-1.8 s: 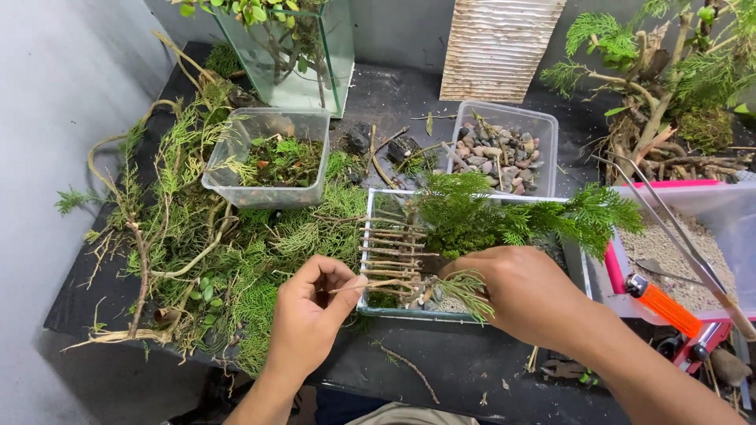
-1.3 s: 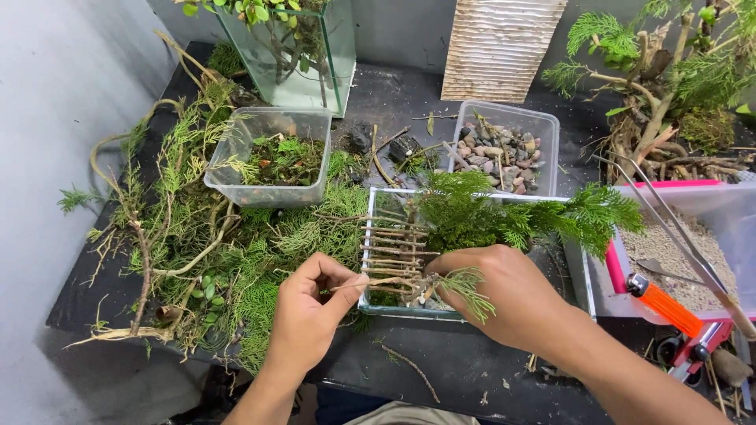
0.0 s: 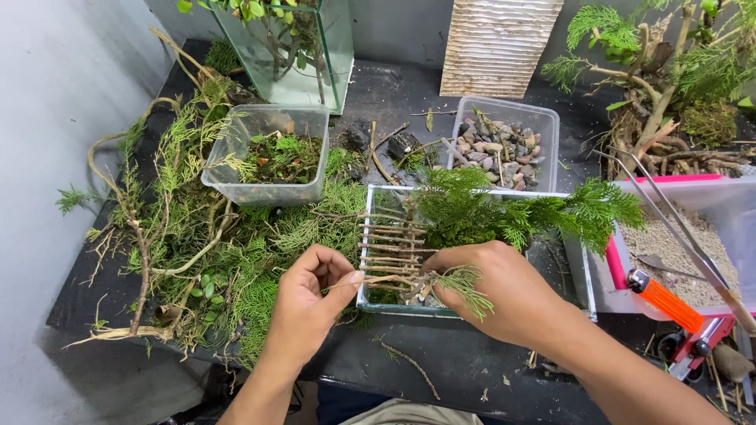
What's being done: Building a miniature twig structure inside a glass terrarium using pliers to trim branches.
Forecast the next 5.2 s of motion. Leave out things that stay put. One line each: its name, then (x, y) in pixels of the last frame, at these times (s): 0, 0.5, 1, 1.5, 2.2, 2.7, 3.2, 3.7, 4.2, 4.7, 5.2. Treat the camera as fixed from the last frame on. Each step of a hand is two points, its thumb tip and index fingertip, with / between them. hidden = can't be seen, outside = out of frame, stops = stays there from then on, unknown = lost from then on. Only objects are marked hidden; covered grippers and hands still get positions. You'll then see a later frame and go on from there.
green-and-black cutting pliers: (558, 371) (558, 371) (558, 371) (558, 371) (558, 371) (558, 371) (558, 371) (631, 411) outside outside hidden
short knobby brown twig: hidden hidden hidden (572, 311) (494, 387) (37, 199) (339, 383) (486, 317) (554, 366) (546, 362) (547, 373)
left hand: (359, 279)/(350, 274) (360, 279)/(351, 272) (310, 278)/(314, 279) outside (493, 398)/(485, 390) (294, 261)/(271, 322) (364, 393)/(351, 365) (467, 358)/(467, 352) (527, 393)/(519, 386) (514, 387)/(506, 380) (506, 413)/(523, 376)
right hand: (435, 287)/(422, 278) (432, 287)/(421, 277) (478, 286)/(439, 274) (634, 337)/(613, 317) (515, 407)/(494, 359) outside/(334, 348) (548, 404)/(556, 383) (603, 396)/(608, 354) (596, 397)/(585, 357) (579, 407)/(563, 327) (582, 401)/(571, 357)

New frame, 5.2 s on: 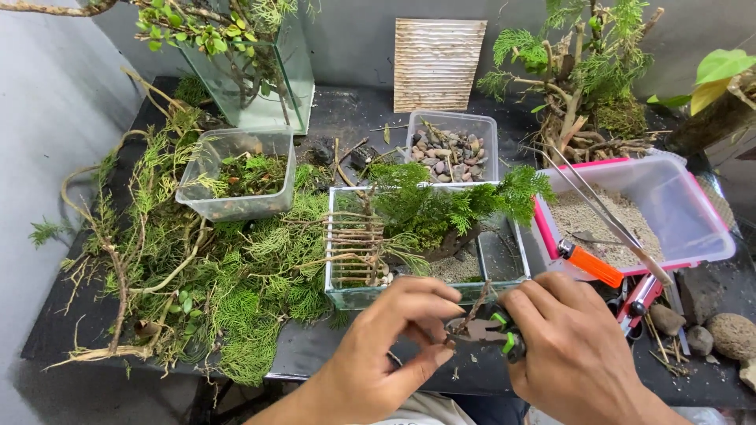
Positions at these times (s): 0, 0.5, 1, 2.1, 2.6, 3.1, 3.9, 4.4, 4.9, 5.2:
green-and-black cutting pliers: (499, 332) (512, 334) (555, 325) (562, 298) (557, 317) (508, 292) (519, 304) hidden hidden hidden
short knobby brown twig: (474, 311) (485, 299) hidden hidden hidden hidden hidden (495, 301) (478, 270) (502, 268)
thin curved twig: hidden hidden hidden (401, 364) (444, 355) (459, 340) (455, 340) (458, 336) (461, 330) (479, 288)
left hand: (447, 349)/(455, 314) (458, 351)/(490, 318) (451, 357)/(483, 330) (358, 358)/(379, 355) (425, 357)/(421, 353) (412, 343)/(435, 296) (453, 343)/(472, 289) (468, 337)/(449, 284) (459, 307)/(423, 250) (483, 303)/(455, 246)
right hand: (524, 351)/(510, 313) (519, 349)/(512, 328) (537, 341)/(513, 319) (585, 328)/(572, 282) (534, 348)/(528, 321) (490, 343)/(500, 351) (468, 346)/(488, 336) (473, 381)/(473, 345) (482, 350)/(481, 352) (485, 346)/(477, 329)

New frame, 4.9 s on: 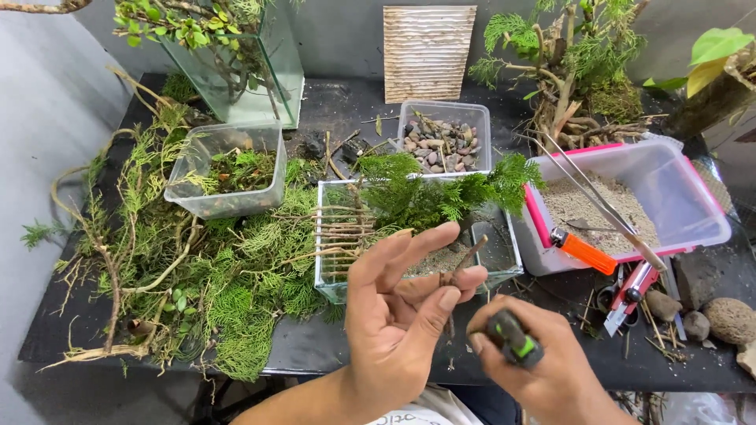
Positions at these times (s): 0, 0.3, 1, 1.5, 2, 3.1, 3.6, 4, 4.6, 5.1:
green-and-black cutting pliers: (514, 338) (530, 335) (525, 333) (542, 336) (551, 294) (548, 277) (545, 269) (556, 269) (551, 264) (548, 262)
short knobby brown twig: (465, 260) (490, 258) (499, 262) (505, 278) (488, 254) (483, 306) stops
thin curved twig: (451, 321) (472, 279) (478, 280) (487, 298) (475, 285) hidden hidden hidden (492, 300) (494, 301)
left hand: (448, 298)/(408, 241) (472, 293)/(442, 236) (472, 296)/(446, 235) (488, 317)/(484, 312) (479, 307)/(485, 293) (479, 322)/(491, 313) (475, 320)/(484, 315) (475, 321)/(484, 315) stops
right hand: (476, 341)/(475, 343) (478, 336)/(471, 319) (468, 333)/(482, 345) (493, 335)/(491, 317) (495, 305)/(488, 284) (489, 291)/(477, 295) (491, 291)/(480, 297) (501, 281)/(490, 280) (501, 271)/(494, 282) (504, 271)/(495, 283)

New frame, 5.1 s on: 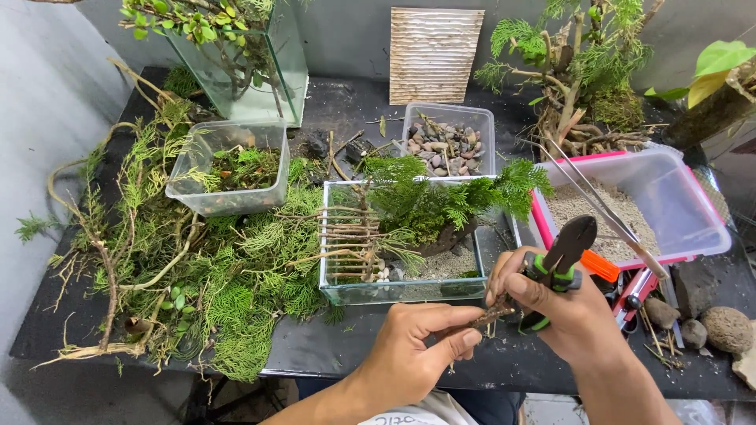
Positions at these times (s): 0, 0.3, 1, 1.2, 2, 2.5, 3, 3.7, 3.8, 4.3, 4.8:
green-and-black cutting pliers: (555, 270) (552, 270) (554, 271) (551, 272) (541, 274) (543, 282) (549, 282) (539, 279) (547, 281) (536, 276) (549, 286)
short knobby brown twig: (488, 316) (488, 318) (485, 307) (483, 304) (497, 340) (493, 342) (482, 323) (491, 341) (485, 330) (491, 343) (481, 334)
thin curved twig: (500, 308) (499, 311) (497, 304) (494, 297) (495, 324) (493, 328) (492, 313) (488, 328) (489, 320) (490, 329) (492, 326)
left hand: (478, 333)/(488, 325) (478, 334)/(488, 322) (472, 326)/(478, 313) (469, 325)/(471, 304) (475, 340)/(486, 327) (474, 343)/(482, 332) (465, 339)/(475, 325) (473, 342)/(481, 332) (470, 340)/(475, 328) (473, 345)/(479, 334) (476, 347)/(485, 340)
right hand: (511, 279)/(501, 290) (508, 278)/(496, 297) (507, 286)/(491, 291) (505, 283)/(485, 287) (503, 290)/(491, 309) (503, 300)/(491, 315) (503, 300)/(485, 304) (498, 295)/(491, 312) (500, 297)/(492, 307) (495, 291)/(492, 310) (499, 306)/(493, 311)

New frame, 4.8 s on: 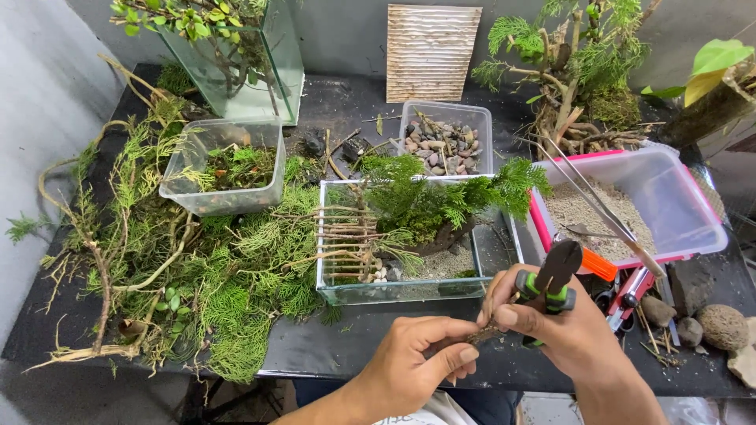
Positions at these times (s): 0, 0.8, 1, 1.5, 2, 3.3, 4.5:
green-and-black cutting pliers: (548, 287) (541, 284) (531, 283) (535, 283) (534, 282) (524, 280) (517, 290)
short knobby brown twig: (480, 335) (481, 334) (487, 347) (477, 331) (471, 331) (477, 335) (485, 356)
left hand: (475, 348)/(484, 341) (468, 345)/(473, 332) (470, 348)/(478, 338) (470, 345)/(471, 337) (466, 340)/(468, 332) (466, 343)/(468, 335) (464, 353)/(473, 349)
right hand: (498, 308)/(492, 313) (492, 300)/(497, 323) (490, 302)/(487, 318) (488, 292)/(488, 314) (485, 299)/(479, 311) (481, 298)/(483, 314) (480, 306)/(485, 329)

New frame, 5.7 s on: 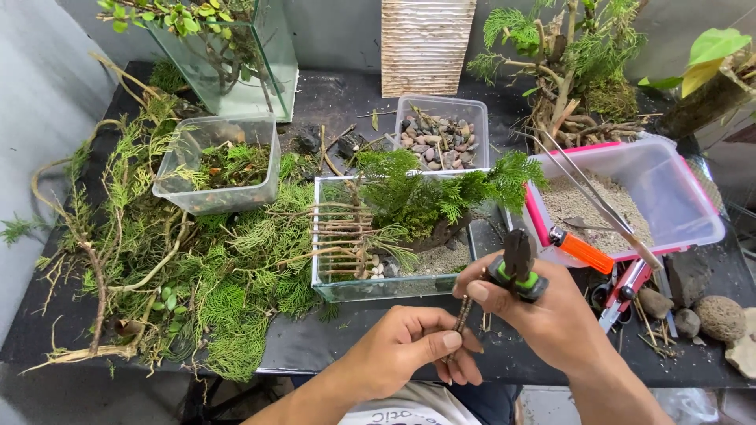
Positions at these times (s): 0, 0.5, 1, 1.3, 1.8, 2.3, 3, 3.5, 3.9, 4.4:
green-and-black cutting pliers: (517, 272) (535, 315) (507, 329) (501, 331) (498, 332) (492, 331) (521, 331) (533, 333) (521, 326) (555, 326)
short knobby brown twig: (462, 318) (445, 311) (459, 331) (456, 333) (465, 327) (460, 324) (485, 320) (433, 314) (422, 334) (454, 351)
left hand: (462, 336)/(477, 348) (442, 342)/(454, 359) (434, 354)/(439, 340) (436, 348)/(438, 341) (438, 351)/(439, 345) (437, 347)/(432, 353) (478, 332)/(482, 350) (435, 338)/(437, 333) (417, 352)/(421, 348) (438, 359)/(444, 351)
right hand: (470, 284)/(461, 291) (537, 348)/(504, 327) (508, 339)/(506, 311) (521, 354)/(494, 303) (509, 352)/(491, 309) (505, 357)/(490, 318) (526, 349)/(530, 360) (545, 358)/(549, 328) (527, 345)/(534, 311) (460, 356)/(472, 346)

